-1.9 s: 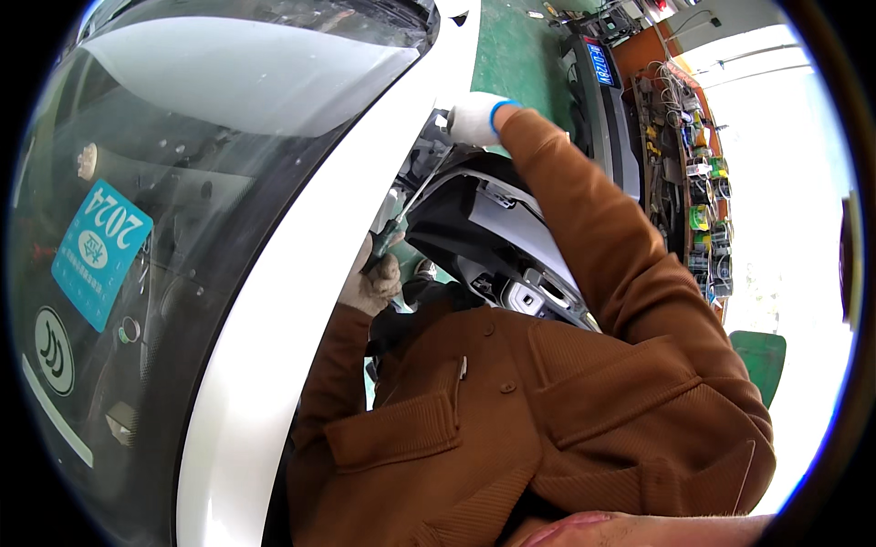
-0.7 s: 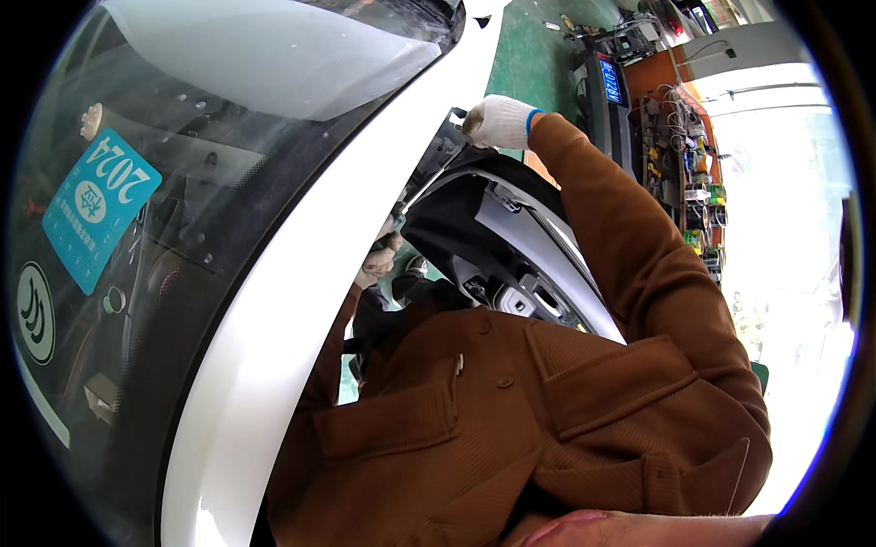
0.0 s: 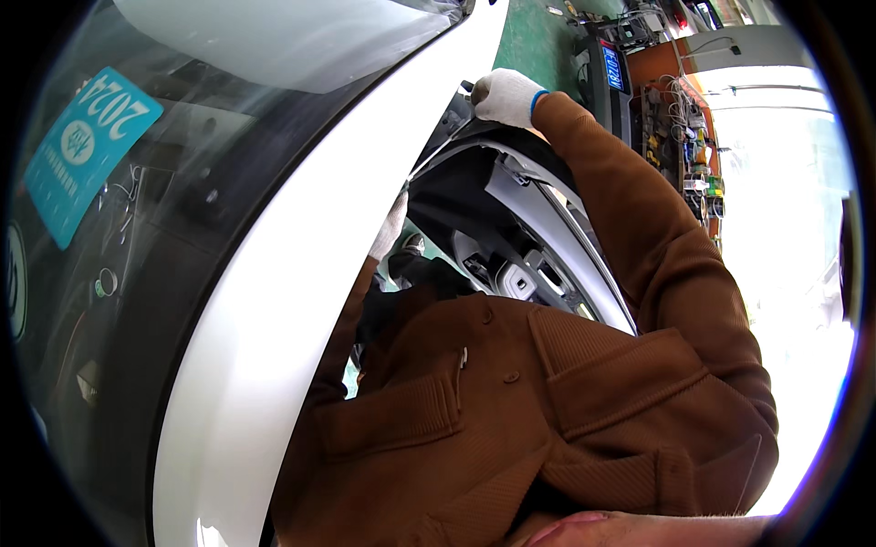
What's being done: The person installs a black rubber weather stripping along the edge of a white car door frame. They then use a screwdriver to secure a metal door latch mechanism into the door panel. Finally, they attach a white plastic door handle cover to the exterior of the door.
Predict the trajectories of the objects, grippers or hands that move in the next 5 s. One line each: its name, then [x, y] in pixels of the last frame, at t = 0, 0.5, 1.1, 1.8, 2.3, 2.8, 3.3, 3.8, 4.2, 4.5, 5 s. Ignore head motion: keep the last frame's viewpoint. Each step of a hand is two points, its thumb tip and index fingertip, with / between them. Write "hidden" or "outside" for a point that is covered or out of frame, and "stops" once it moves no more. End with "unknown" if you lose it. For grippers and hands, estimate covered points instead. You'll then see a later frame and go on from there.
long screwdriver: [424, 164] [389, 212] [436, 292] [244, 346] hidden hidden hidden hidden hidden hidden hidden
white car front door: [517, 226] [517, 226] [517, 226] [517, 226] [555, 226] [539, 203] [544, 196] [541, 181] [541, 178] [540, 183] [547, 172]
left hand: [399, 191]/[396, 170] [372, 263]/[372, 245] [422, 338]/[412, 315] [267, 297]/[257, 297] [473, 134]/[480, 113] [468, 140]/[472, 123] [458, 137]/[463, 110] [445, 129]/[451, 118] [452, 130]/[453, 115] [455, 131]/[455, 117] [482, 156]/[479, 123]
right hand: [481, 112]/[478, 107] [503, 115]/[504, 111] [471, 333]/[463, 311] [567, 304]/[563, 286] [574, 259]/[579, 245] [579, 269]/[580, 249] [577, 273]/[579, 252] stops

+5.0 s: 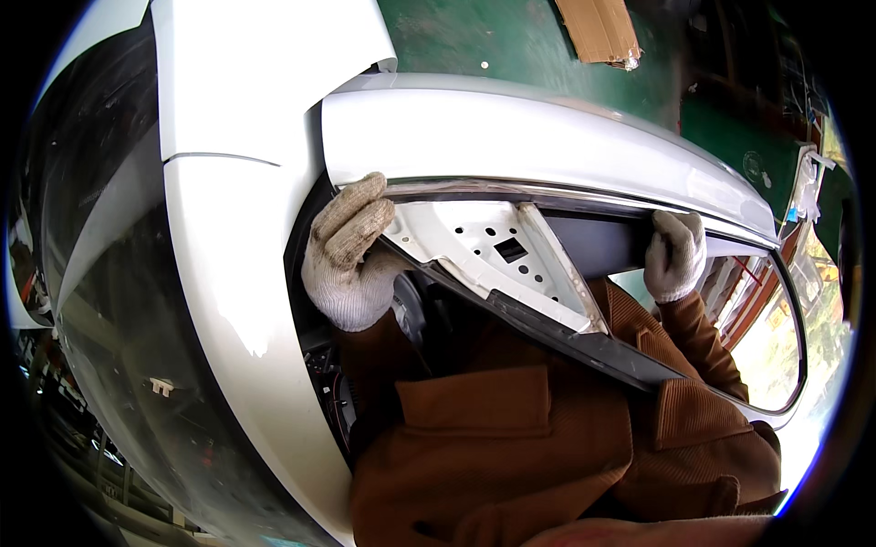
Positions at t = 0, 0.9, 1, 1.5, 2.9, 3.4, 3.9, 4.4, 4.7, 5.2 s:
white car front door: [558, 185] [598, 168] [603, 168] [610, 118] [645, 99] [612, 88] stops
left hand: [429, 253]/[385, 208] [391, 231]/[323, 204] [393, 238]/[352, 196] [492, 235]/[463, 208] [750, 225]/[761, 198] [563, 296]/[550, 297] [562, 323]/[557, 324] [502, 456]/[491, 454] [473, 499]/[464, 504] [428, 471]/[419, 482]
right hand: [663, 234]/[660, 214] [651, 219]/[655, 210] [651, 217]/[657, 211] [634, 247]/[631, 232] [666, 242]/[664, 241] [664, 229]/[664, 230] [639, 220]/[643, 221] [579, 262]/[580, 255] [556, 249]/[554, 243] [449, 231]/[452, 226]

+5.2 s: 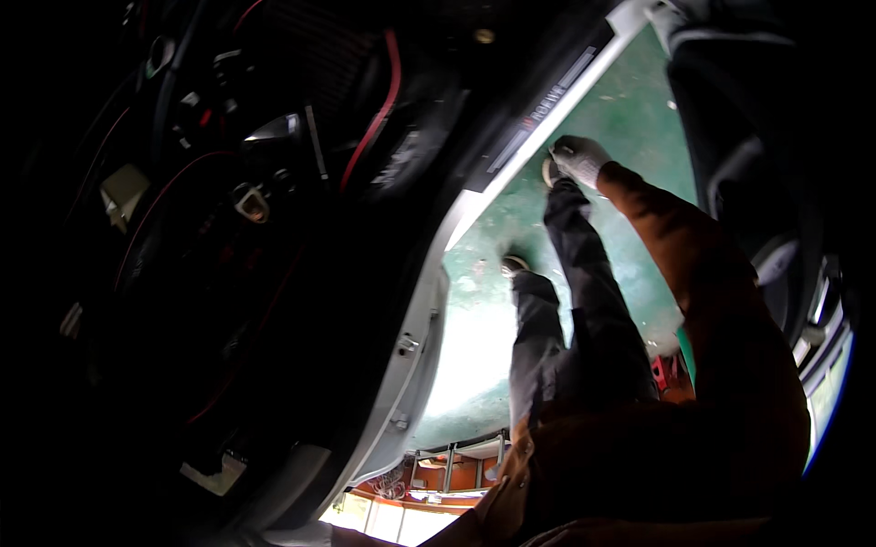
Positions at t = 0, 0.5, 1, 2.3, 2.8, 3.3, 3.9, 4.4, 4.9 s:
white door handle: hidden hidden hidden hidden hidden [721, 214] [485, 317] [518, 313] [554, 309]
left hand: [207, 451]/[176, 451] [168, 374]/[146, 368] [168, 311]/[147, 306] [238, 496]/[215, 489] [275, 531]/[254, 519] [355, 436]/[315, 422] [499, 291]/[499, 288] [535, 296]/[531, 289] [581, 310]/[579, 295]
right hand: [551, 152]/[551, 154] [273, 75]/[287, 49] [344, 126]/[336, 111] [692, 176]/[691, 175] [692, 177]/[695, 178] [699, 233]/[703, 233] [707, 202]/[720, 202] [714, 192]/[720, 193] [684, 283]/[683, 274]

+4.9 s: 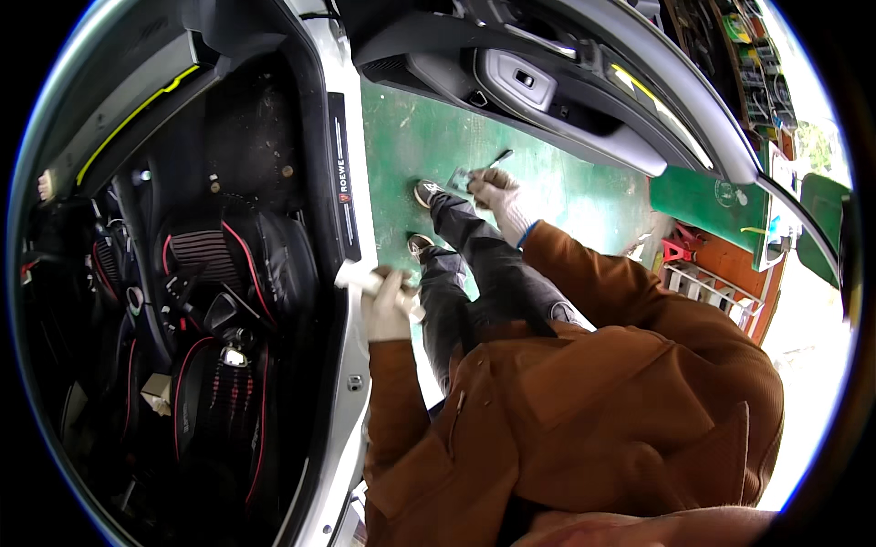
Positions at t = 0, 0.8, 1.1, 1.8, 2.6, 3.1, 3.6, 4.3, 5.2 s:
white car front door: [568, 82] [568, 82] [568, 82] [607, 90] [627, 148] [622, 171] [640, 183] [649, 171] [655, 161]
white door handle: [376, 287] [643, 324] [676, 297] [782, 108] [766, 98] [746, 136] stops
small black rubber gasket: [463, 179] [699, 324] [706, 304] [731, 255] [697, 121] [686, 139] [689, 143] [688, 143] [682, 149]
left hand: [395, 274]/[392, 266] [658, 309]/[659, 301] [691, 276]/[688, 277] [775, 125]/[770, 109] [755, 107]/[746, 87] [725, 114]/[720, 117] stops
right hand: [477, 184]/[474, 179] [688, 337]/[701, 332] [699, 321]/[701, 309] [730, 266]/[728, 259] [700, 130]/[695, 122] [692, 148]/[686, 140] [696, 150]/[692, 146] [695, 146]/[689, 147] [688, 153]/[684, 155]

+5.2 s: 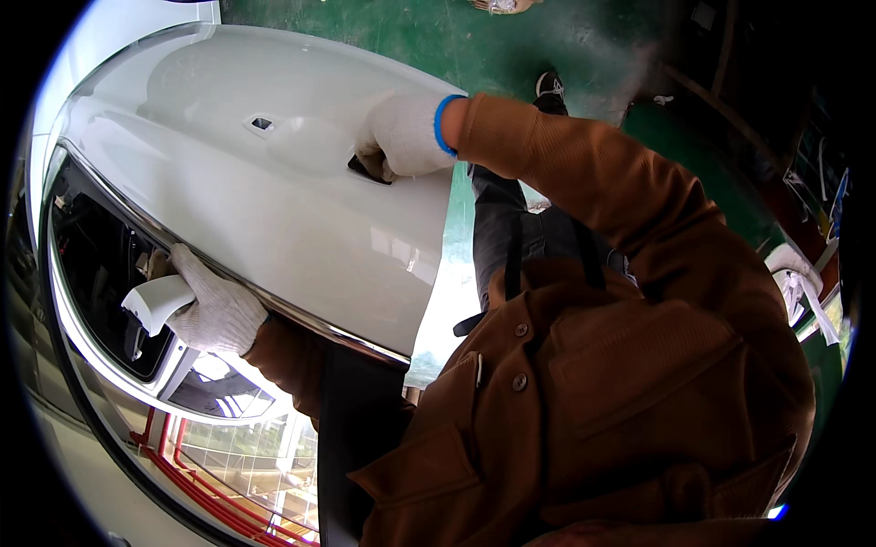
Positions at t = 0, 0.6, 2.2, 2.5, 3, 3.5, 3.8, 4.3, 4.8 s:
white car front door: [260, 205] [265, 210] [265, 214] [266, 211] [277, 193] [284, 149] [243, 151] stops
white door handle: [159, 299] [155, 298] [163, 289] [161, 293] [156, 314] [196, 348] [208, 335] [306, 315] [411, 297]
small black rubber gasket: [367, 168] [370, 166] [371, 160] [371, 158] [370, 164] [347, 211] [336, 233] [330, 215] [226, 162]
left hand: [179, 243]/[164, 255] [179, 241]/[170, 254] [177, 244]/[165, 250] [179, 241]/[167, 249] [179, 242]/[173, 247] [208, 277]/[198, 278] [217, 291]/[215, 290] [323, 287]/[326, 285] [431, 298]/[440, 291]
right hand: [393, 173]/[385, 174] [397, 174]/[381, 166] [416, 189]/[390, 177] [414, 178]/[389, 170] [401, 170]/[367, 151] [382, 229]/[340, 201] [345, 247]/[329, 220] [330, 221]/[329, 205] [242, 157]/[242, 163]

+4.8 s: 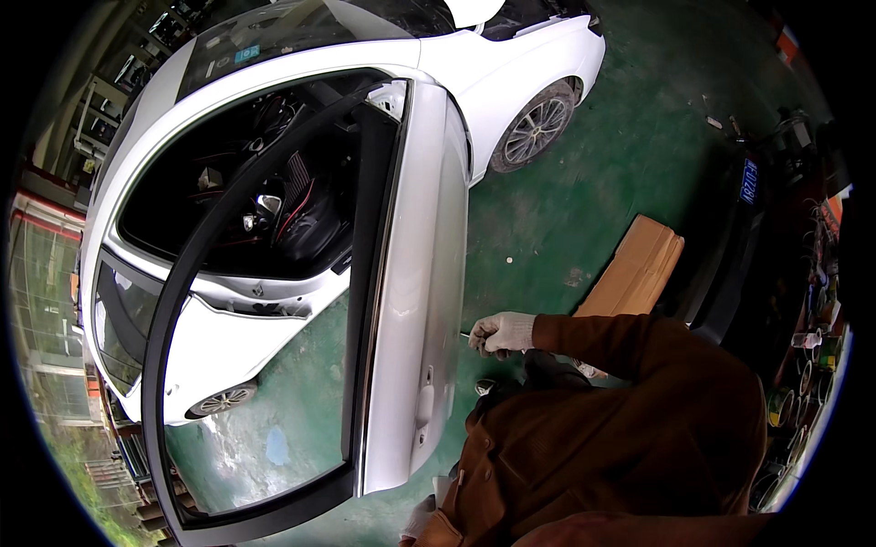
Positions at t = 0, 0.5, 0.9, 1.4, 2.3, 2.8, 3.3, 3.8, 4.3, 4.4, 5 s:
white door handle: [441, 490] [460, 289] [467, 78] [398, 15] [446, 11] hidden hidden hidden hidden hidden hidden
small black rubber gasket: [467, 335] hidden hidden hidden [625, 169] [529, 214] [536, 376] [516, 437] [482, 449] [475, 448] [442, 417]
left hand: [448, 498]/[448, 498] [445, 291]/[455, 284] [443, 90]/[434, 92] [407, 32]/[403, 33] [449, 77]/[430, 78] [541, 226]/[538, 228] [551, 404]/[533, 399] [537, 448]/[516, 452] [500, 461]/[489, 462] [491, 461]/[481, 460] [446, 429]/[441, 420]
right hand: [484, 350]/[472, 348] [503, 273]/[499, 272] [594, 236]/[594, 237] [622, 287]/[622, 290] [620, 165]/[615, 166] [528, 196]/[525, 204] [544, 356]/[541, 357] [521, 422]/[520, 422] [480, 436]/[486, 438] [473, 435]/[470, 436] [448, 414]/[446, 409]

